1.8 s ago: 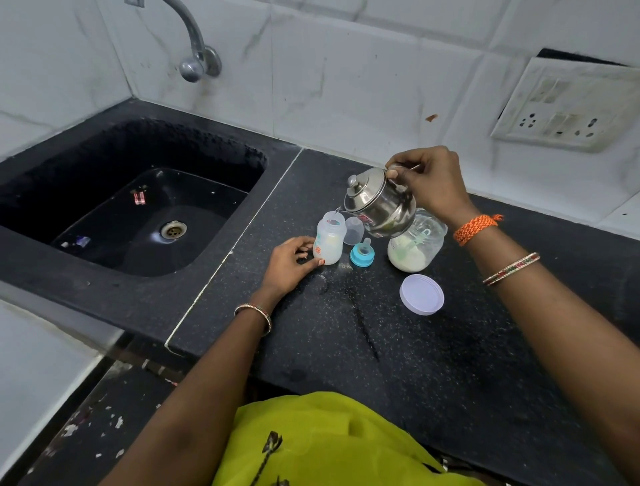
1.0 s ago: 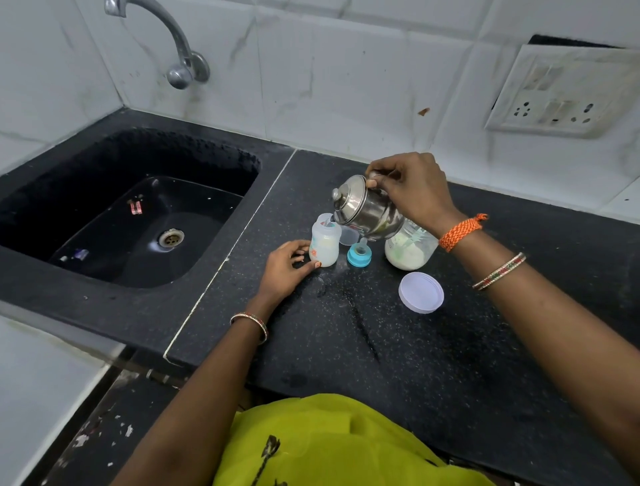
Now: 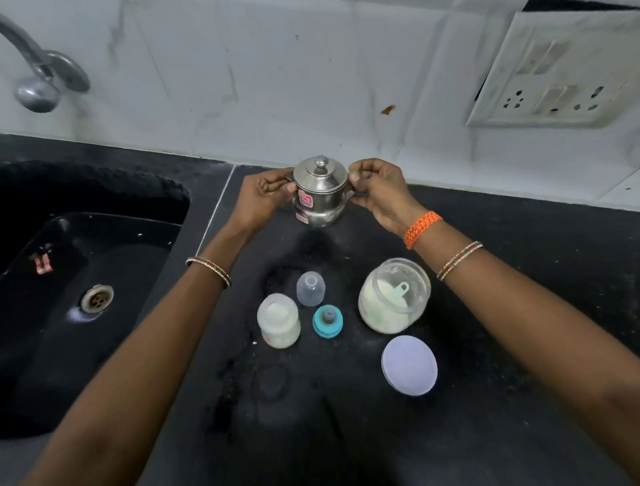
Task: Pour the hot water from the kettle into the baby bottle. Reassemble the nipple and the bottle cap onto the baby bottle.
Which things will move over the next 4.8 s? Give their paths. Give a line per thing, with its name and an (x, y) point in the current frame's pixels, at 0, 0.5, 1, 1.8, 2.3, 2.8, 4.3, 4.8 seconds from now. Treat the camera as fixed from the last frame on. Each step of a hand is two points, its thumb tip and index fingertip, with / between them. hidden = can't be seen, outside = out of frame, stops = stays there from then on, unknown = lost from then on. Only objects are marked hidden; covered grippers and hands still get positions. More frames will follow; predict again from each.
small steel kettle: (320, 191) (315, 187) (307, 203) stops
patterned baby bottle: (279, 322) (279, 322) (279, 322) (278, 321) (279, 324) (280, 325) (229, 327) (227, 394)
nipple with blue ring: (328, 321) (328, 321) (328, 321) (316, 309) (269, 305) (273, 309) (232, 249) (221, 304)
left hand: (292, 192)/(292, 177) (292, 190)/(291, 173) (241, 250)/(258, 212) (288, 351)/(273, 310) (285, 346)/(273, 308) (286, 346)/(274, 309) (195, 363)/(273, 306) (203, 391)/(288, 341)
right hand: (351, 180)/(349, 173) (341, 177)/(334, 170) (340, 196)/(321, 198) (304, 331)/(324, 299) (265, 325)/(261, 294) (280, 326)/(247, 300) (234, 282)/(241, 260) (173, 366)/(150, 358)

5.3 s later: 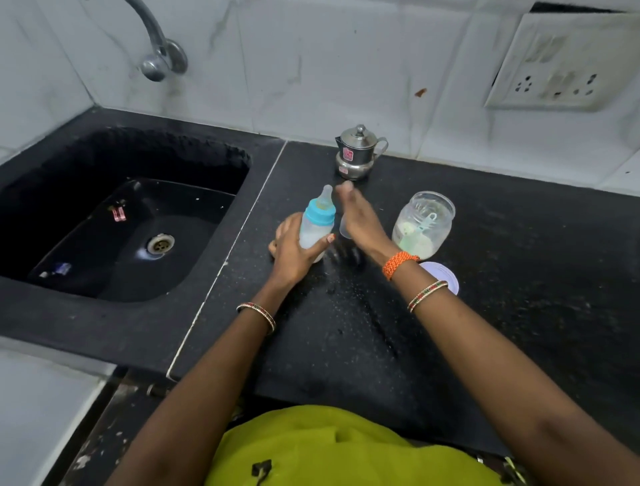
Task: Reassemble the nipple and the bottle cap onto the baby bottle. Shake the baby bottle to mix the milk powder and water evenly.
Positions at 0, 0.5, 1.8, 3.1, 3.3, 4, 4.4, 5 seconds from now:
patterned baby bottle: (315, 235) (316, 237) (320, 233) (385, 183) (380, 182) (374, 156) (410, 114) (482, 96)
nipple with blue ring: (321, 209) (317, 212) (328, 204) (412, 139) (405, 140) (409, 121) (474, 89) (549, 101)
clear bottle cap: (345, 227) (352, 181) (338, 178) (556, 76) (539, 81) (612, 54) outside outside
left hand: (334, 235)/(315, 223) (334, 237)/(311, 221) (321, 239)/(314, 218) (378, 151)/(398, 168) (375, 151)/(383, 165) (346, 133)/(372, 145) (337, 123)/(320, 88) (334, 164)/(355, 164)
right hand: (334, 185)/(328, 194) (344, 188)/(355, 158) (314, 224)/(338, 171) (398, 170)/(438, 98) (400, 162)/(426, 101) (418, 90)/(417, 91) (445, 89)/(497, 73) (499, 89)/(550, 87)

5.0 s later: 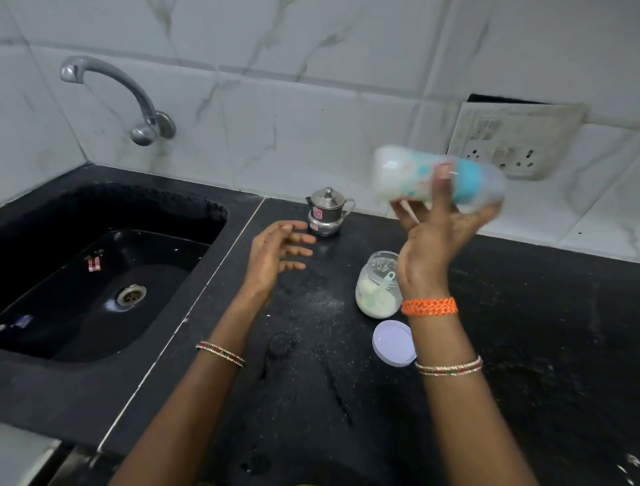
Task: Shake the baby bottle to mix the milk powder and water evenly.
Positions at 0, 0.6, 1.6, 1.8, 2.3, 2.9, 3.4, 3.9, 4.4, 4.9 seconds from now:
patterned baby bottle: (410, 175) (344, 211) (383, 189) (436, 175) (334, 238) (327, 235) (355, 214) (407, 163) (358, 206) (367, 190)
nipple with blue ring: (465, 182) (388, 188) (435, 168) (496, 182) (350, 190) (372, 197) (403, 184) (464, 151) (402, 174) (418, 194)
clear bottle cap: (489, 185) (411, 177) (459, 160) (526, 185) (358, 164) (392, 181) (422, 173) (487, 148) (422, 162) (432, 197)
left hand: (288, 228)/(308, 228) (309, 213)/(332, 223) (272, 227)/(278, 199) (274, 224)/(280, 201) (318, 223)/(340, 221) (279, 204)/(297, 202) (289, 220)/(307, 220) (298, 217)/(322, 219) (320, 217)/(356, 232) (331, 215)/(325, 186)
right hand: (418, 172)/(468, 169) (359, 208)/(414, 166) (380, 170)/(406, 160) (420, 162)/(452, 156) (329, 230)/(351, 182) (346, 215)/(396, 167) (377, 193)/(424, 155) (415, 154)/(471, 128) (378, 180)/(420, 145) (400, 182)/(420, 183)

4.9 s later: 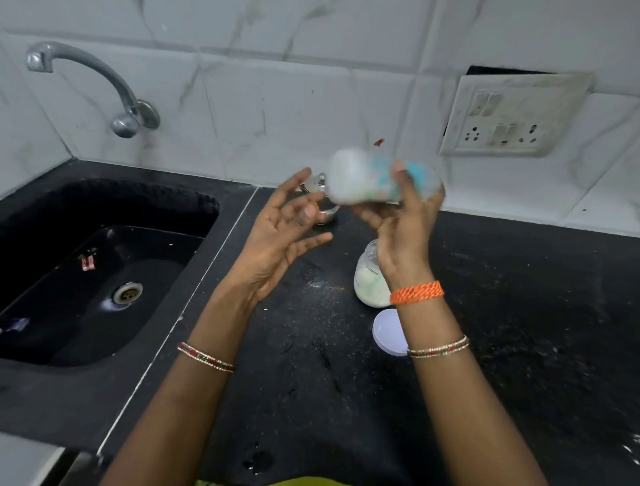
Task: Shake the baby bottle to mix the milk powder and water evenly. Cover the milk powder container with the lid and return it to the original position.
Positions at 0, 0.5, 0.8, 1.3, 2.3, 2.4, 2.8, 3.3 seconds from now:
patterned baby bottle: (360, 176) (329, 225) (323, 247) (303, 275) (295, 285) stops
nipple with blue ring: (415, 178) (373, 180) (348, 188) (303, 240) (295, 263) stops
clear bottle cap: (430, 180) (390, 160) (358, 160) (304, 222) (295, 248) stops
round lavender lid: (391, 332) (391, 332) (391, 332) (391, 332) (391, 332) (393, 336) (420, 280) (375, 243)
left hand: (320, 206)/(314, 174) (294, 217)/(318, 207) (286, 219)/(309, 212) (271, 276)/(281, 267) (346, 322)/(347, 312) (349, 321)/(351, 306) (386, 293)/(355, 242) (391, 284)/(362, 244)
right hand: (395, 167)/(417, 166) (365, 181)/(396, 135) (338, 203)/(353, 137) (301, 258)/(296, 217) (398, 313)/(415, 296) (375, 351)/(411, 303) (410, 296)/(433, 218) (375, 266)/(362, 227)

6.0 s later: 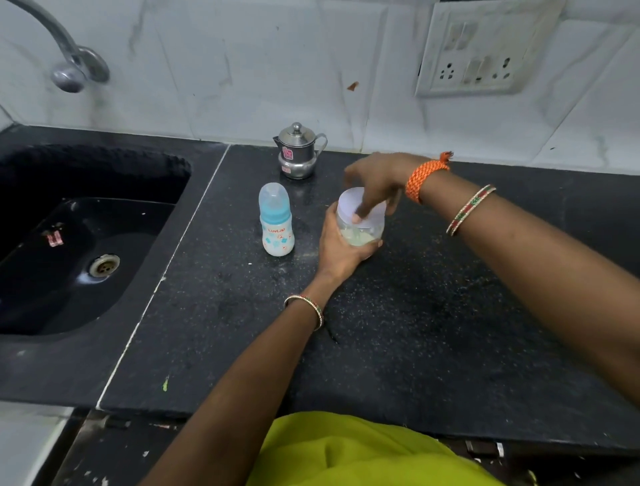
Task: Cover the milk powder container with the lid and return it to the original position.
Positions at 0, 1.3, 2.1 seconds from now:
clear milk powder jar: (360, 225) (360, 155) (341, 150)
round lavender lid: (358, 206) (376, 132) (343, 129)
left hand: (380, 242)/(342, 202) (356, 159)/(349, 128) (271, 164)/(285, 154)
right hand: (347, 212)/(359, 193) (369, 155)/(363, 116) (342, 152)/(351, 106)

